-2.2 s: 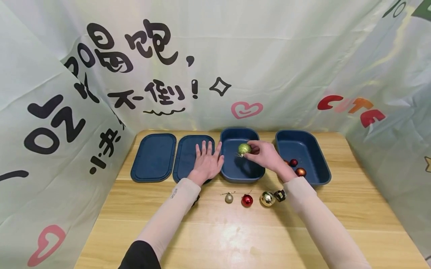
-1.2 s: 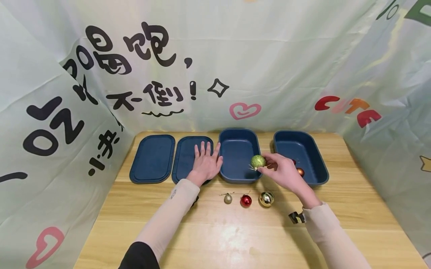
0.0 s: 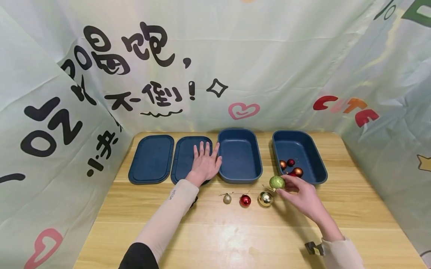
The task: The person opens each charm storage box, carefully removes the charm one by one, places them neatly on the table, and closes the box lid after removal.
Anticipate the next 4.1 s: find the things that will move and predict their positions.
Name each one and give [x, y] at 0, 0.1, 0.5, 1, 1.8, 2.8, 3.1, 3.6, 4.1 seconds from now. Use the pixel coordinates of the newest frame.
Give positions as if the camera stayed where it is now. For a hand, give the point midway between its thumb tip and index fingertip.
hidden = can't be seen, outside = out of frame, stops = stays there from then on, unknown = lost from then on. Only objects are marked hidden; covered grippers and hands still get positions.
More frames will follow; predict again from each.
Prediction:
green glitter ball ornament: [277, 182] [278, 185] [286, 192] [289, 195] [289, 195] [285, 198] stops
right hand: [283, 185] [285, 187] [292, 194] [295, 197] [296, 199] [294, 199] [294, 200] [305, 196] [306, 171]

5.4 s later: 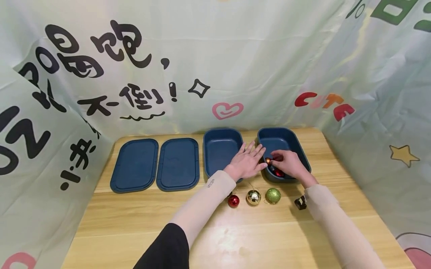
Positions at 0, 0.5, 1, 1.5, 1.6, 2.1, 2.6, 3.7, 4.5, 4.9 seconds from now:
orange ball ornament: [268, 161] [269, 160] [269, 160] [273, 160] [273, 161] [271, 163] [261, 173] [233, 198] [222, 212] [220, 214]
right hand: [275, 158] [273, 160] [273, 160] [278, 161] [279, 161] [277, 164] [267, 174] [237, 200] [226, 215] [223, 218]

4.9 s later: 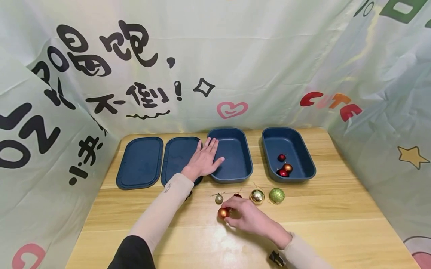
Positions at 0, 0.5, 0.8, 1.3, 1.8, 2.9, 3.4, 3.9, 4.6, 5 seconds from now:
orange ball ornament: [223, 213] [224, 215] [224, 215] [221, 221] [221, 223] stops
right hand: [227, 216] [227, 218] [227, 218] [224, 224] [224, 223] [271, 183] [286, 168] [291, 158] [288, 156] [287, 157]

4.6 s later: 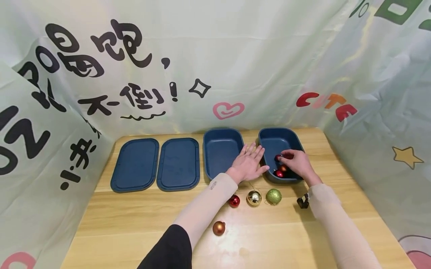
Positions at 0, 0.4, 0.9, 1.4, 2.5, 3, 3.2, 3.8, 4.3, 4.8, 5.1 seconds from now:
small dark red ball ornament: [278, 158] [277, 158] [277, 159] [278, 157] [278, 165] [277, 172] [274, 176] [256, 194] [244, 206] [238, 215] [236, 220]
right hand: [284, 156] [284, 157] [283, 158] [283, 157] [284, 166] [282, 174] [279, 178] [260, 197] [248, 208] [242, 219] [240, 224]

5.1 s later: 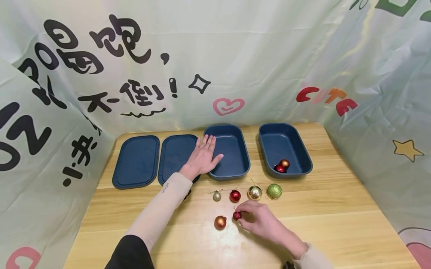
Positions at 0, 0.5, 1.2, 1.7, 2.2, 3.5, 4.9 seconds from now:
right hand: [241, 219] [239, 221] [239, 221] [241, 219] [263, 188] [287, 159] [288, 161]

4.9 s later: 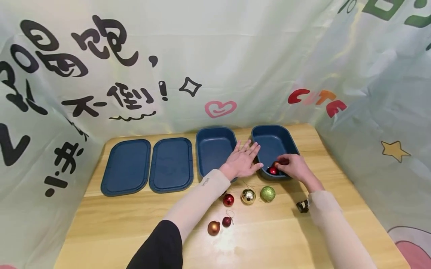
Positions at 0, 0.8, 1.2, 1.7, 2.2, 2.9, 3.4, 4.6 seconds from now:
orange ball ornament: [277, 165] [277, 163] [279, 162] [281, 163] [278, 170] [272, 181] [265, 190] [253, 210]
right hand: [280, 163] [281, 163] [283, 163] [286, 163] [283, 171] [276, 183] [271, 192] [257, 213]

